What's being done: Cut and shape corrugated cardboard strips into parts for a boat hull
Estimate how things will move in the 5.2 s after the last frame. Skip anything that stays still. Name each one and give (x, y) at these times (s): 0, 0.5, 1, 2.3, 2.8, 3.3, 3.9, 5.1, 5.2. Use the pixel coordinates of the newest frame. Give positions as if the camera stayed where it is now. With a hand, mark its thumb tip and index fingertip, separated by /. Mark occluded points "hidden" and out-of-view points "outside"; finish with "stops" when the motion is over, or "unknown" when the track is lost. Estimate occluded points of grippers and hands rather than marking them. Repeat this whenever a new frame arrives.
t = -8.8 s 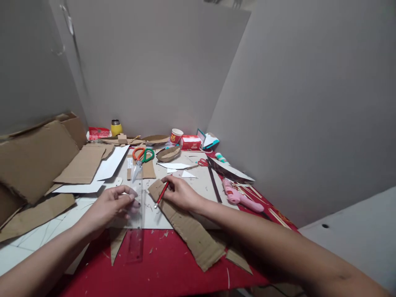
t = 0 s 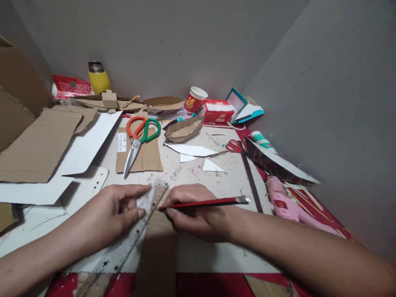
long corrugated cardboard strip: (158, 252) (158, 252) (158, 252) outside hidden hidden hidden hidden hidden
red pencil: (204, 204) (211, 184) (229, 175) (262, 186) hidden (208, 211) (166, 212) stops
clear plastic ruler: (127, 239) (124, 236) (122, 232) (117, 207) hidden hidden (99, 242) stops
scissors with orange and green handles: (137, 144) (137, 144) (137, 144) (137, 144) (137, 144) (137, 144) (137, 144) (125, 135) (125, 136)
right hand: (171, 212)/(164, 219) (178, 191)/(175, 198) (189, 183)/(188, 191) (201, 202)/(197, 191) unknown

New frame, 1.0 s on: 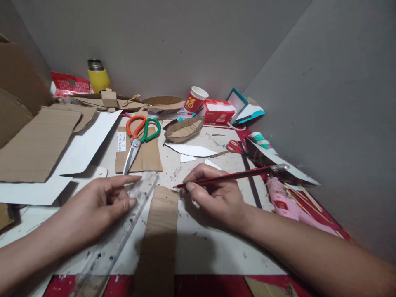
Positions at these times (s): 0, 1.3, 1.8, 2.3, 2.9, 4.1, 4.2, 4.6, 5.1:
long corrugated cardboard strip: (159, 247) outside hidden hidden hidden hidden hidden hidden hidden
red pencil: (230, 177) (261, 186) hidden (207, 211) (165, 218) stops
clear plastic ruler: (121, 233) (115, 210) hidden hidden (94, 251) stops
scissors with orange and green handles: (137, 143) (137, 143) (137, 143) (137, 143) (137, 143) (124, 134) (125, 136) (159, 152) outside
left hand: (141, 199)/(140, 181) (119, 197)/(127, 173) unknown
right hand: (189, 184)/(188, 192) (202, 204)/(198, 192) unknown

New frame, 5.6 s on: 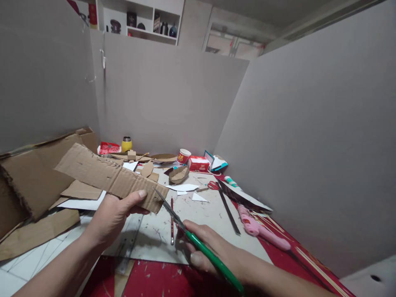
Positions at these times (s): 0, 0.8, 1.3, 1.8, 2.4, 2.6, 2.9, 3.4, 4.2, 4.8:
long corrugated cardboard strip: (111, 177) (113, 179) (114, 179) (115, 178) (116, 181) (118, 183) (119, 183) (115, 182) (120, 188) (129, 192)
scissors with orange and green handles: (186, 231) (187, 234) (187, 234) (187, 234) (187, 235) (188, 237) (189, 238) (186, 239) (187, 240) (187, 237)
left hand: (146, 191)/(149, 194) (148, 193)/(152, 193) (149, 193)/(153, 192) (149, 194)/(153, 193) (151, 196)/(155, 199) (154, 199)/(157, 206) (155, 199)/(156, 211) (153, 190)/(149, 204) (159, 196)/(146, 223) (159, 197)/(160, 206)
right hand: (190, 258)/(188, 249) (182, 250)/(185, 250) (182, 250)/(190, 252) (182, 248)/(190, 252) (181, 250)/(186, 254) (183, 251)/(184, 254) (184, 254)/(182, 254) (182, 256)/(181, 259) (183, 256)/(181, 259) (184, 249)/(187, 258)

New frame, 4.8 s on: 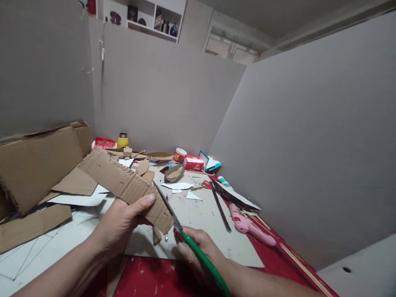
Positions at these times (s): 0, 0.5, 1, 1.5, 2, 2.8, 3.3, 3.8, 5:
long corrugated cardboard strip: (126, 186) (132, 198) (163, 242) (166, 242) (159, 230) (160, 243) (160, 244) (157, 246) (158, 257)
scissors with orange and green handles: (182, 233) (209, 209) (229, 188) (214, 199) (191, 226) (187, 232) (188, 233) (186, 235) hidden
left hand: (156, 193)/(156, 201) (170, 208)/(177, 217) (178, 223)/(179, 222) (177, 198)/(180, 191) (164, 188)/(165, 180) (167, 197)/(166, 188) (166, 197)/(167, 188) (161, 192)/(163, 200) (158, 195)/(157, 209)
right hand: (179, 244)/(181, 253) (183, 226)/(187, 220) (203, 199)/(206, 198) (207, 210)/(199, 211) (197, 251)/(173, 238) (192, 259)/(165, 231) (191, 257)/(166, 240) (188, 256)/(173, 255) unknown

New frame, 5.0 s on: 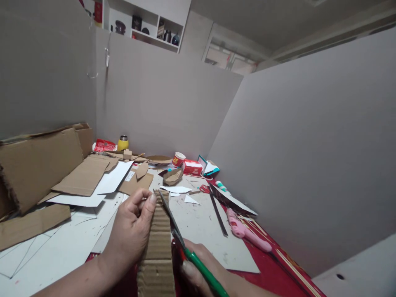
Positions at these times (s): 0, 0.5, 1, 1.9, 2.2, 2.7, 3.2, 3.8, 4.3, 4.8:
long corrugated cardboard strip: (156, 256) (158, 258) (160, 258) (162, 272) (166, 251) (166, 258) (166, 269) (169, 245) (178, 206) hidden
scissors with orange and green handles: hidden (183, 246) (188, 235) (195, 220) (208, 205) (213, 202) (215, 207) (218, 200) (226, 194) (201, 204)
left hand: (157, 196)/(155, 210) (158, 195)/(157, 209) (162, 198)/(159, 211) (174, 207)/(172, 222) (177, 213)/(181, 221) (185, 232)/(188, 232) (188, 233)/(191, 232) (183, 232)/(184, 239) (169, 211)/(166, 210) unknown

